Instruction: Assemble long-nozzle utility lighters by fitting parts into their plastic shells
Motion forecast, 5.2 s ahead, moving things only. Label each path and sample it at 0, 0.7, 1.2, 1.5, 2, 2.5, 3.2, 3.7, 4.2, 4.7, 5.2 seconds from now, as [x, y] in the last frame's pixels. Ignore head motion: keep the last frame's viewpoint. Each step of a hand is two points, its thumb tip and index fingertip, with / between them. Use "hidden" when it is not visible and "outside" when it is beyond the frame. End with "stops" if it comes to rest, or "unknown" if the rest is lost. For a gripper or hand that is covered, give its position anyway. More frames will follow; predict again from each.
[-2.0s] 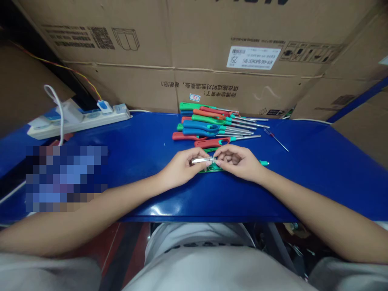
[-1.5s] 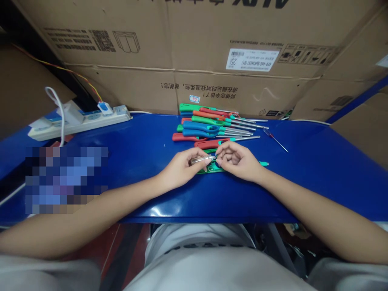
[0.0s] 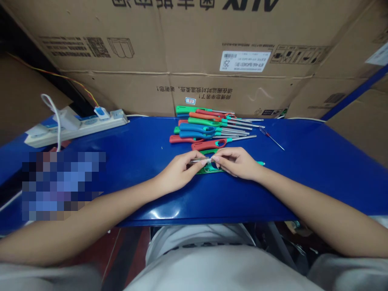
small clear gas tank: [201, 161] [200, 161] [200, 161] [201, 162] [202, 164] [200, 160] [202, 162] [202, 161] [201, 160] [199, 159] [208, 187]
right hand: [212, 159]/[215, 167] [213, 160]/[214, 166] [212, 160]/[217, 167] [211, 160]/[217, 168] [208, 164]/[217, 171] [213, 158]/[216, 164] [211, 162]/[216, 165] [209, 160]/[218, 164] [211, 160]/[215, 160] [210, 157]/[213, 160] [218, 147]/[215, 146]

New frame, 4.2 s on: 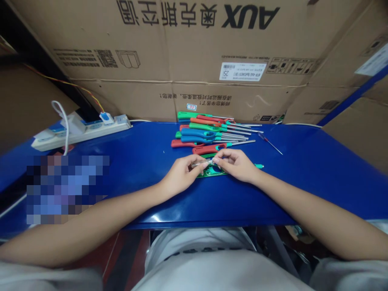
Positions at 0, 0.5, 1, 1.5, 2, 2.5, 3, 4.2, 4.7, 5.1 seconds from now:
small clear gas tank: [202, 164] [200, 163] [208, 191] [203, 182] [203, 173] stops
left hand: [210, 164]/[208, 167] [209, 163]/[207, 166] [204, 171]/[203, 171] [203, 185]/[203, 183] [201, 171]/[202, 174] [202, 174]/[202, 174] [202, 174]/[203, 172] [204, 174]/[208, 172] stops
right hand: [211, 164]/[215, 164] [211, 161]/[214, 164] [219, 151]/[216, 151] [218, 153]/[214, 151] [218, 153]/[215, 152] [217, 155]/[215, 153] [217, 162]/[215, 163] [212, 168]/[209, 162] stops

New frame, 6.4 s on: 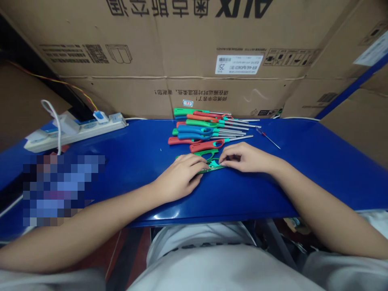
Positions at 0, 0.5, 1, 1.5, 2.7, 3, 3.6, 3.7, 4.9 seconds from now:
green plastic shell cover half: [201, 153] [201, 153] [201, 153] [201, 154] [208, 166] [208, 167] [205, 169] [203, 169] [203, 166]
left hand: [201, 174]/[210, 171] [201, 173]/[215, 170] [201, 174]/[215, 171] [203, 174]/[215, 167] [202, 173]/[205, 162] [202, 175]/[203, 166] [200, 177]/[201, 168] [200, 176]/[201, 168] [198, 173]/[200, 164]
right hand: [223, 164]/[220, 166] [228, 167]/[220, 167] [224, 167]/[219, 169] [224, 156]/[217, 158] [219, 170]/[214, 160] [219, 173]/[214, 163] [219, 174]/[215, 165] [219, 174]/[215, 165] [216, 172]/[211, 161]

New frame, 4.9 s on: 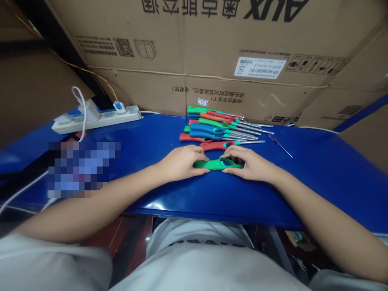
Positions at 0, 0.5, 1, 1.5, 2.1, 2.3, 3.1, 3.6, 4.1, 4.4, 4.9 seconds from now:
green lighter body with long metal nozzle: [221, 166] [220, 165] [220, 161] [224, 150] [221, 156] [218, 160] [221, 149] [222, 146] [224, 146] [220, 155] [220, 158]
green plastic shell cover half: [214, 164] [213, 164] [214, 160] [217, 149] [212, 155] [207, 162] [212, 150] [212, 147] [214, 146] [213, 156] [211, 159]
left hand: [207, 171]/[209, 163] [205, 172]/[205, 166] [213, 166]/[206, 166] [206, 153]/[202, 151] [214, 158]/[204, 166] [216, 155]/[210, 171] [204, 154]/[205, 151] [203, 151]/[203, 149] [205, 154]/[207, 147] [206, 158]/[214, 152] [210, 163]/[211, 162]
right hand: [224, 172]/[220, 161] [223, 170]/[218, 160] [225, 163]/[225, 162] [232, 154]/[231, 151] [228, 159]/[225, 154] [231, 158]/[225, 152] [235, 150]/[234, 148] [244, 149]/[243, 145] [241, 148]/[238, 145] [229, 159]/[222, 154] [230, 161]/[227, 160]

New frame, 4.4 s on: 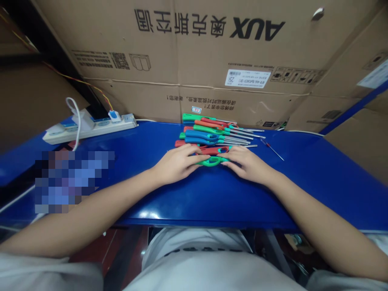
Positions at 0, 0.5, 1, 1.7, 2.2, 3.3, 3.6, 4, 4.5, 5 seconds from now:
green lighter body with long metal nozzle: [215, 161] [215, 164] [213, 165] [219, 171] [220, 172] [214, 173] [217, 170] [221, 170] stops
green plastic shell cover half: [208, 162] [206, 164] [204, 164] [211, 171] [212, 171] [210, 172] [210, 170] [213, 170] stops
screwdriver with dark purple handle: [270, 147] [270, 147] [270, 147] [267, 138] [270, 112] [176, 143] [193, 129] [223, 134] [226, 133] [230, 134]
left hand: [201, 164]/[209, 157] [205, 169]/[206, 168] [208, 169]/[203, 174] [204, 176]/[210, 167] [198, 177]/[204, 169] [204, 179]/[212, 168] [209, 176]/[211, 168] [208, 156]/[206, 154] [206, 151]/[205, 158] [208, 160]/[205, 159]
right hand: [223, 164]/[217, 160] [225, 166]/[222, 165] [224, 168]/[220, 167] [258, 142]/[263, 140] [260, 119]/[266, 118] [179, 141]/[178, 141] [199, 122]/[200, 126] [229, 123]/[231, 130] [230, 120]/[230, 129] [233, 119]/[233, 128]

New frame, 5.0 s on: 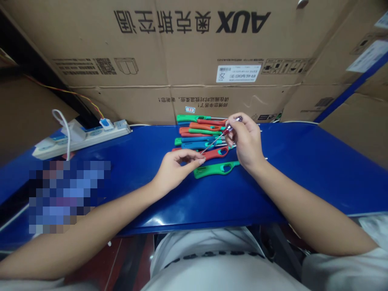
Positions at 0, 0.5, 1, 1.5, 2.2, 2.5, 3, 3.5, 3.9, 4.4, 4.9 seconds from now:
green lighter body with long metal nozzle: [222, 168] [222, 168] [222, 168] [222, 168] [222, 168] [222, 168] [222, 168] [215, 170] [215, 172] [212, 174] [210, 175]
green plastic shell cover half: [213, 169] [213, 169] [213, 169] [213, 169] [213, 169] [213, 169] [213, 169] [211, 170] [209, 173] [208, 174] [206, 175]
screwdriver with dark purple handle: [225, 133] [215, 144] [215, 145] [220, 140] [222, 140] [223, 140] [213, 144] [208, 150] [207, 148] [205, 152] [204, 154]
left hand: [206, 160]/[203, 159] [202, 159]/[202, 155] [202, 165]/[204, 157] [206, 167]/[205, 164] [206, 164]/[204, 164] [206, 164]/[205, 164] [206, 169]/[205, 170] [209, 176]/[207, 168] [203, 181]/[207, 174] [207, 182]/[209, 174] [207, 183]/[209, 173]
right hand: [227, 116]/[228, 126] [212, 138]/[214, 143] [212, 139]/[213, 143] [220, 128]/[222, 136] [223, 129]/[225, 136] [223, 128]/[225, 136] [206, 143]/[206, 138] [207, 149]/[198, 129] [205, 150]/[199, 131] [203, 154]/[194, 137] [201, 157]/[191, 142]

